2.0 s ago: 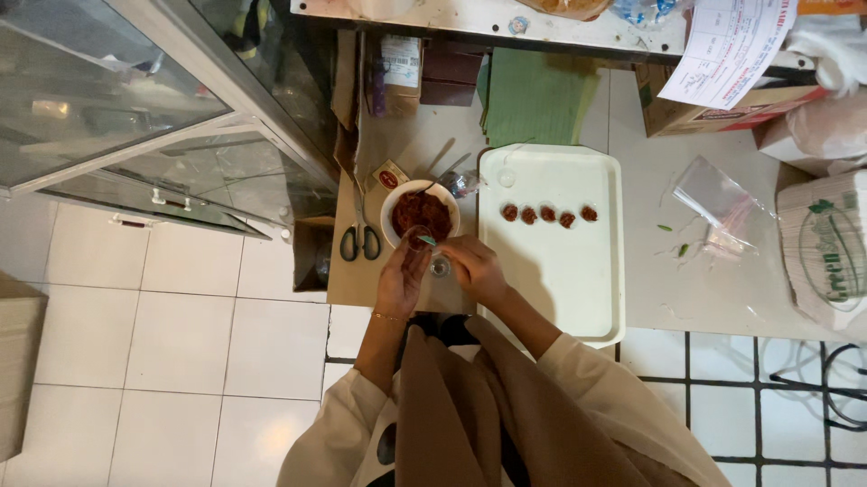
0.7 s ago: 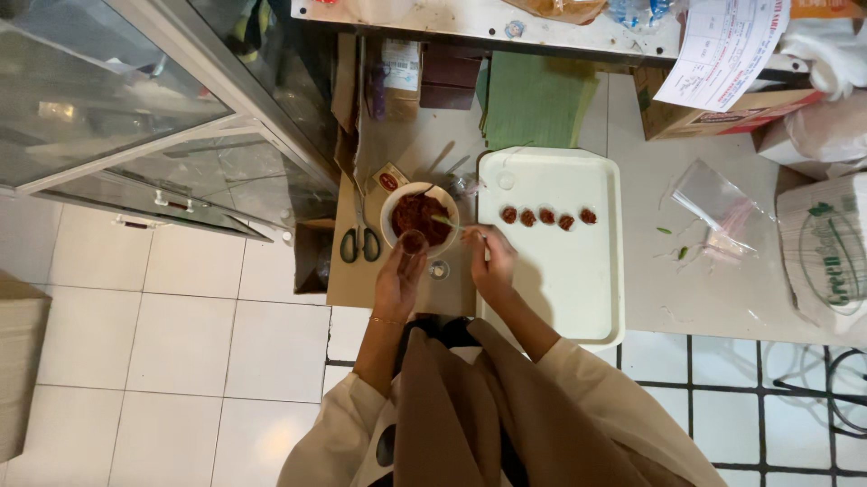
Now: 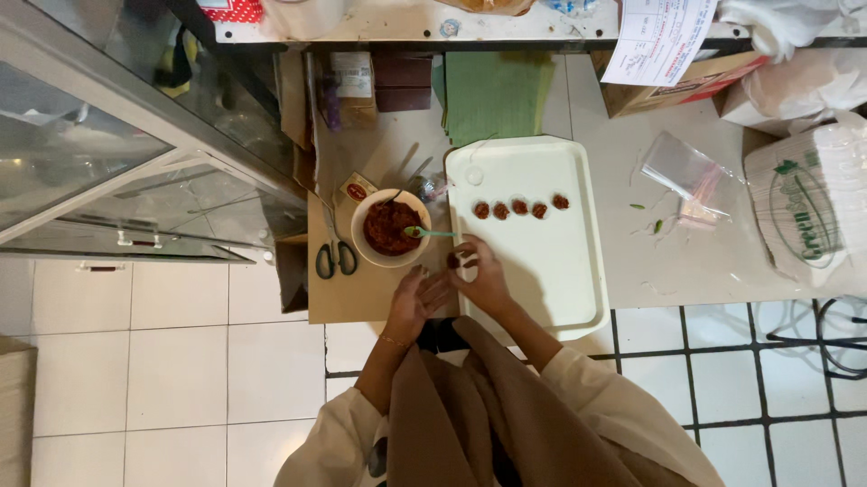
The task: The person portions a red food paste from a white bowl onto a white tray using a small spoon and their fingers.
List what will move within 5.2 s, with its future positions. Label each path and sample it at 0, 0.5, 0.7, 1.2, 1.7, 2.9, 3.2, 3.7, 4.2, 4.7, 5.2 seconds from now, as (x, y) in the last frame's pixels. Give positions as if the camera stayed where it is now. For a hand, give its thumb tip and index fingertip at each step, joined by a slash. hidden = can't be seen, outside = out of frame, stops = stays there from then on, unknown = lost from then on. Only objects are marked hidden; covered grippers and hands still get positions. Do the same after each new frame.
small teal spoon: (431, 233) (431, 233) (431, 233) (431, 233) (427, 225) (425, 215) (413, 239) (400, 255) (398, 261) (397, 259) (418, 240)
small clear plastic cup: (454, 261) (483, 235) stops
small clear plastic cup: (474, 176) (451, 215) (441, 233) (412, 282) (368, 293) (359, 274) (385, 251) (389, 254) (391, 252) (385, 258) (398, 276)
left hand: (420, 263)/(428, 267) (384, 292)/(391, 290) (374, 292)/(382, 290) (403, 282)/(405, 267) (367, 299)/(367, 282) (358, 276)/(359, 261) (379, 258)/(381, 242) (384, 259)/(384, 241) (384, 259)/(385, 241) (381, 262)/(381, 244) (393, 276)/(386, 286)
right hand: (450, 271)/(463, 235) (484, 203)/(501, 191) (466, 190)/(479, 159) (407, 301)/(400, 262) (434, 219)/(437, 222) (438, 207)/(434, 211) (432, 232)/(423, 231) (417, 262)/(405, 260) (416, 265)/(405, 266) (417, 263)/(403, 263) (427, 262)/(416, 231)

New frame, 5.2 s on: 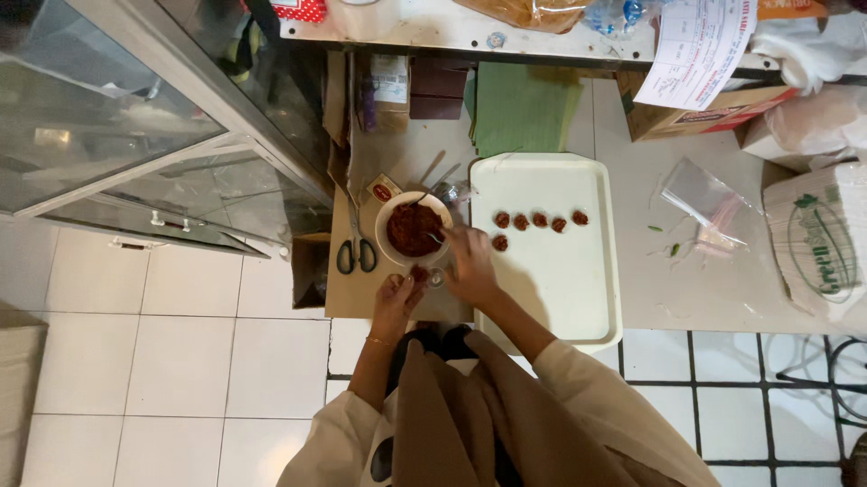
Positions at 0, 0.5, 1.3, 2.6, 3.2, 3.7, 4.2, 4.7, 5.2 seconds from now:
small teal spoon: (439, 239) (444, 242) (444, 242) (444, 242) (444, 242) (444, 242) (439, 216) (434, 227) (438, 226)
small clear plastic cup: (419, 273) (524, 251) (522, 241) stops
small clear plastic cup: hidden hidden hidden hidden hidden (406, 289) (393, 289) (386, 281) (386, 273)
stack of clear plastic cups: (436, 277) (436, 277) (448, 295) (438, 290) (430, 275) stops
left hand: (411, 274)/(403, 284) (423, 279)/(413, 279) (443, 285)/(445, 275) (433, 286)/(435, 275) (421, 276)/(421, 272) (402, 282)/(403, 276) (386, 287)/(388, 274) (382, 285)/(379, 270) (385, 281)/(379, 265)
right hand: (447, 262)/(439, 230) (514, 259)/(534, 234) (450, 284)/(451, 278) (444, 287)/(442, 286) (456, 282)/(454, 280) (456, 263)/(471, 237) (445, 219)/(443, 215) (444, 223)/(442, 222) (454, 217)/(451, 222)

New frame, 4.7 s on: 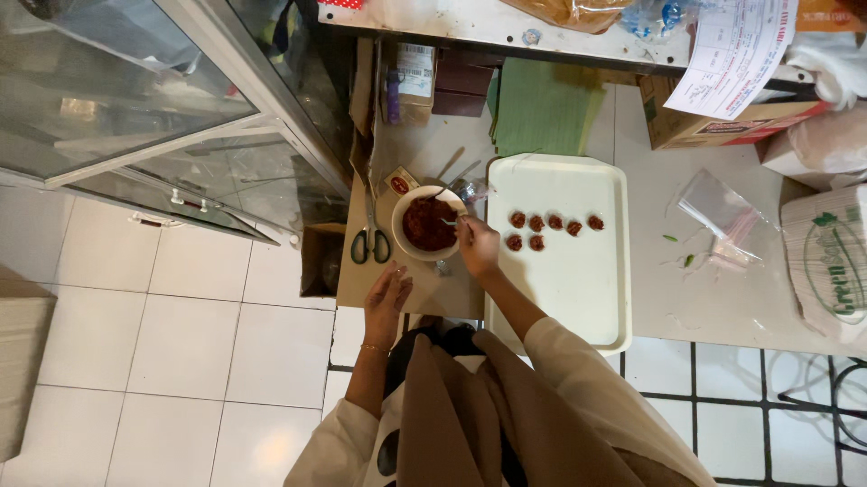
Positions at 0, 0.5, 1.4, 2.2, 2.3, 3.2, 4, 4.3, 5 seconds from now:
small teal spoon: (451, 223) (453, 223) (433, 249) (430, 249) (437, 246) (450, 221) (446, 221) (449, 223) (432, 246)
small clear plastic cup: (400, 275) (401, 266) (426, 245) (422, 244) (420, 243) (411, 245) (388, 263) (400, 253) (411, 248)
left hand: (396, 278)/(393, 263) (399, 274)/(394, 258) (415, 257)/(414, 237) (412, 253)/(410, 233) (410, 253)/(408, 233) (403, 255)/(398, 236) (381, 273)/(378, 255) (393, 262)/(390, 245) (402, 253)/(401, 236)
right hand: (461, 220)/(459, 219) (470, 215)/(467, 220) (450, 258)/(442, 254) (454, 252)/(445, 250) (460, 251)/(450, 250) (477, 224)/(471, 224) (463, 213)/(459, 219) (477, 220)/(470, 219) (452, 252)/(444, 250)

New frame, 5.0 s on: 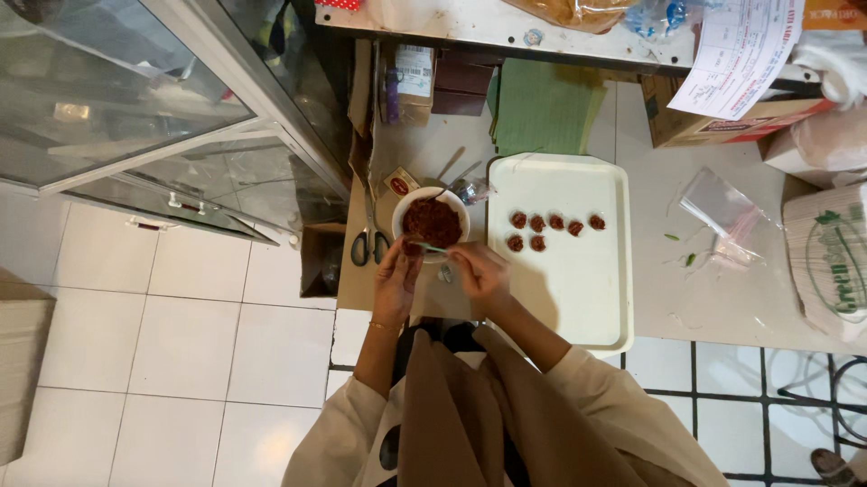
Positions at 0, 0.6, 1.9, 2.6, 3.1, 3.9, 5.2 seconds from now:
small teal spoon: (433, 248) (461, 237) stops
small clear plastic cup: (412, 249) (459, 275) (558, 242) stops
small clear plastic cup: hidden hidden hidden hidden (467, 278) (465, 289) (444, 289)
stack of clear plastic cups: (446, 273) hidden (463, 278) (459, 283) (440, 277) stops
left hand: (403, 254)/(402, 237) (446, 275)/(435, 281) (457, 285)/(457, 261) (456, 290)/(456, 266) (436, 281)/(435, 263) (462, 284)/(461, 270) (444, 293)/(443, 275)
right hand: (454, 254)/(446, 252) (460, 288)/(457, 247) (472, 282)/(465, 280) (465, 291)/(460, 288) (474, 281)/(475, 274) (471, 289)/(472, 284) (451, 294)/(449, 292)

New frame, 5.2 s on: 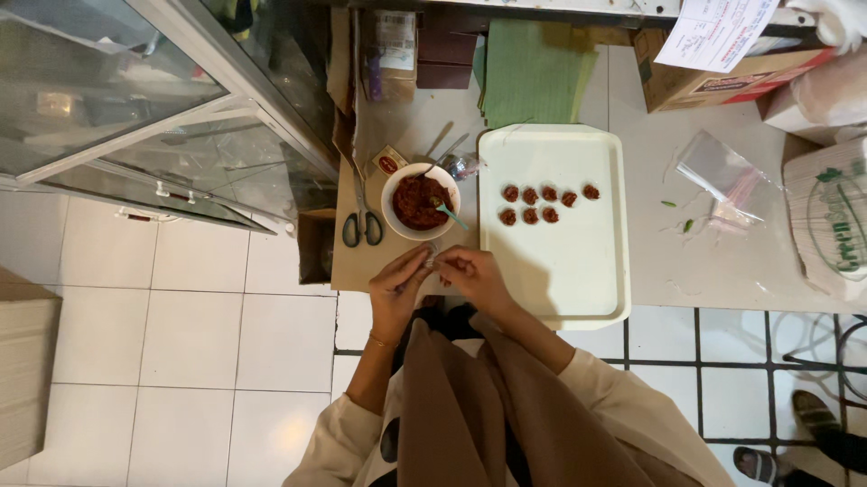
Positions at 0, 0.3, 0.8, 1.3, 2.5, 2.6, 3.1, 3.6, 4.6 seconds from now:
small teal spoon: (448, 212) (448, 212) (448, 212) (448, 212) (448, 212) (448, 212) (435, 205) (412, 198) (432, 194)
small clear plastic cup: (429, 262) (429, 265) (429, 266) (432, 268) (391, 268) (383, 269) (375, 276) (368, 279) (363, 275)
left hand: (429, 267)/(426, 248) (431, 270)/(425, 251) (433, 272)/(427, 253) (435, 274)/(428, 250) (397, 266)/(391, 253) (388, 264)/(382, 253) (376, 275)/(372, 264) (370, 279)/(366, 269) (367, 280)/(360, 267)
right hand: (438, 268)/(435, 266) (438, 266)/(433, 268) (437, 268)/(431, 267) (442, 264)/(435, 261) (456, 252)/(456, 250) (465, 246)/(467, 250) (443, 212)/(440, 204) (429, 199)/(417, 199) (450, 189)/(453, 195)

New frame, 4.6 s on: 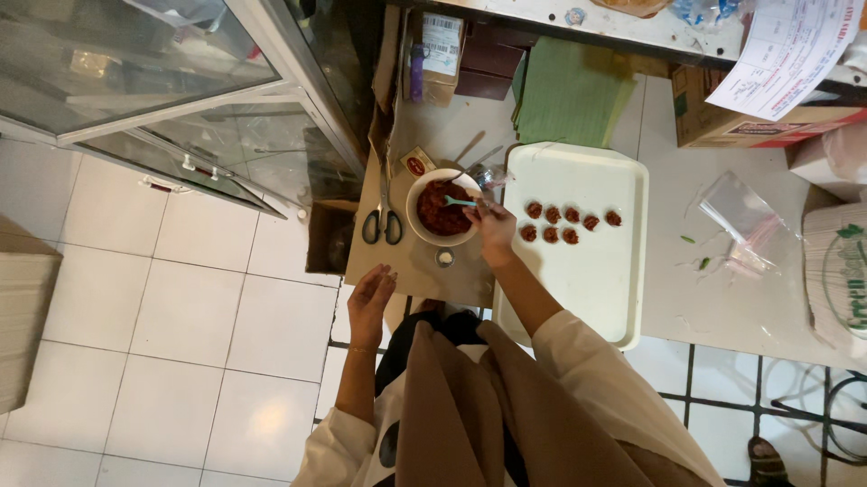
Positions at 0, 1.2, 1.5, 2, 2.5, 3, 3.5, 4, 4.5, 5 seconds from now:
small teal spoon: (461, 202) (452, 239) (463, 233) (455, 238) (465, 209) (458, 213) (455, 204) (442, 226) (454, 220) (467, 226)
small clear plastic cup: (385, 275) (436, 233) (436, 229) (434, 230) (410, 235) (385, 260) (387, 258) (407, 231) (416, 229) (473, 264)
left hand: (389, 280)/(382, 266) (435, 240)/(432, 221) (434, 240)/(429, 219) (431, 242)/(425, 221) (410, 243)/(404, 223) (382, 269)/(376, 251) (383, 266)/(379, 248) (405, 238)/(402, 219) (413, 237)/(409, 218) (478, 269)/(468, 256)
right hand: (477, 199)/(480, 205) (468, 253)/(455, 251) (491, 240)/(478, 239) (481, 246)/(470, 244) (487, 210)/(479, 208) (478, 208)/(473, 210) (471, 198)/(470, 202) (467, 230)/(462, 224) (480, 230)/(468, 224) (474, 280)/(473, 245)

